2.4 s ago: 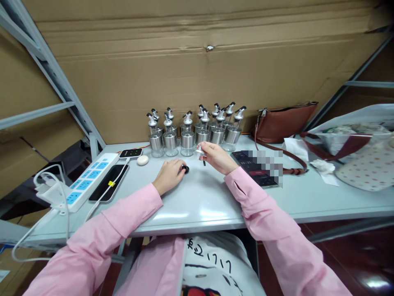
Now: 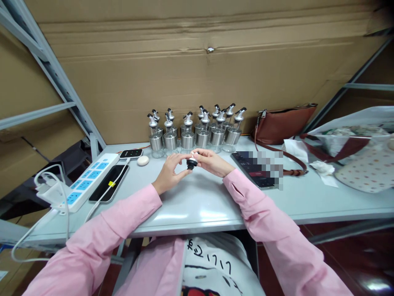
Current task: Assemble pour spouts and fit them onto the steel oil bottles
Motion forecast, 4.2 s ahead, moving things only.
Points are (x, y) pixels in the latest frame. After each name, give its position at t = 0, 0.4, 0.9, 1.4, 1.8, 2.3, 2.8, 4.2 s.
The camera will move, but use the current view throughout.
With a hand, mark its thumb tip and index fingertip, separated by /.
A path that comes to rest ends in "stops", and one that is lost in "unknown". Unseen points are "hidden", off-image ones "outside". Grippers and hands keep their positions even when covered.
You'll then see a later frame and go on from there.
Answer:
left hand: (192, 169)/(192, 158) (188, 166)/(190, 152) (187, 165)/(186, 154) (184, 166)/(183, 167) (183, 169)/(181, 169) (182, 170)/(180, 172) (182, 170)/(180, 171) (188, 171)/(194, 165)
right hand: (193, 155)/(191, 156) (193, 156)/(190, 151) (190, 165)/(188, 156) (190, 165)/(186, 157) (189, 168)/(188, 162) (185, 164)/(188, 165) (185, 164)/(188, 165) (202, 156)/(201, 154)

